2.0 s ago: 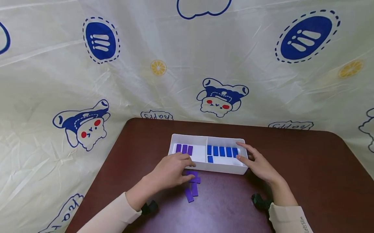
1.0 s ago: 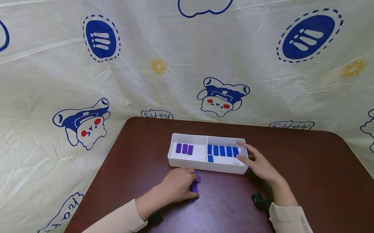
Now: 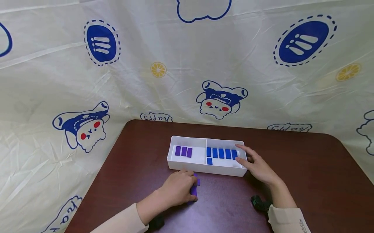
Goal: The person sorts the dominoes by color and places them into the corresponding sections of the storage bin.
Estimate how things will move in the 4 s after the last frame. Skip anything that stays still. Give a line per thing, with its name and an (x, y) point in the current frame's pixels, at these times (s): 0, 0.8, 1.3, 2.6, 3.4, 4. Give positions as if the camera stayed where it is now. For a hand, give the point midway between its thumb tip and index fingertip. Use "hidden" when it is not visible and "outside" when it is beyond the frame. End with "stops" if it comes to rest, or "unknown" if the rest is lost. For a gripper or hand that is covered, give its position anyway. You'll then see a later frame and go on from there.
purple domino: (194, 190) (196, 192) (196, 193) (197, 186) (199, 171) (198, 155)
left hand: (202, 191) (204, 190) (203, 192) (206, 184) (207, 171) (205, 155)

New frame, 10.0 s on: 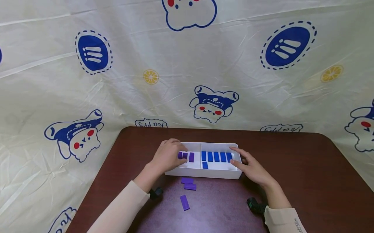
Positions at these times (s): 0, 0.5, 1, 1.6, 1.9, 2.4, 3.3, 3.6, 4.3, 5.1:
purple domino: (187, 181) (187, 181) (187, 181) (187, 181) (189, 180) (188, 180) (180, 185) (179, 188) (179, 188) (177, 183)
left hand: (194, 155) (192, 159) (190, 165) (194, 181) (194, 185) (193, 187) (188, 186) (188, 186) (189, 187) (186, 182)

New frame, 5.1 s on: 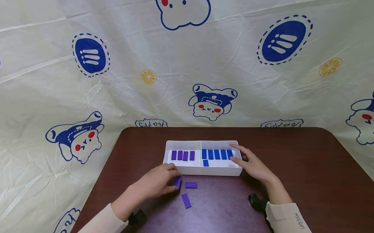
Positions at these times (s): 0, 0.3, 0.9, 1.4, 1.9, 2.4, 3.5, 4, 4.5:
purple domino: (178, 182) (177, 178) (175, 171) (172, 164) (172, 157) (171, 156) (172, 161) stops
left hand: (186, 180) (186, 177) (183, 170) (180, 163) (180, 159) (180, 157) (180, 160) stops

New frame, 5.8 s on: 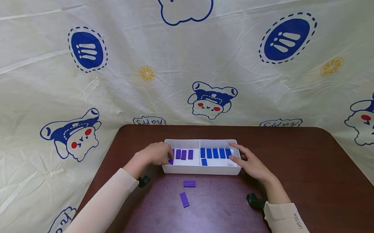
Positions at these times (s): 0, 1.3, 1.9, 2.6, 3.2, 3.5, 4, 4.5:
left hand: (178, 160) (177, 156) (175, 162) (179, 174) (184, 181) (190, 187) (197, 195) (196, 200)

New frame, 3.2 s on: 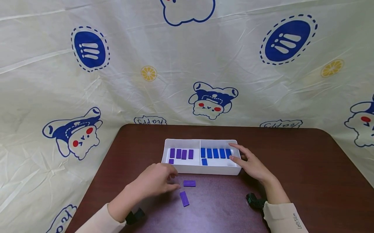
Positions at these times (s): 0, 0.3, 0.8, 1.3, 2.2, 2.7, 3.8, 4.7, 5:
purple domino: (185, 199) (185, 199) (185, 199) (186, 201) (185, 199) (185, 198) (182, 191) (177, 183) (176, 177)
left hand: (185, 180) (190, 187) (198, 195) (196, 200) (192, 198) (192, 198) (190, 190) (185, 181) (184, 177)

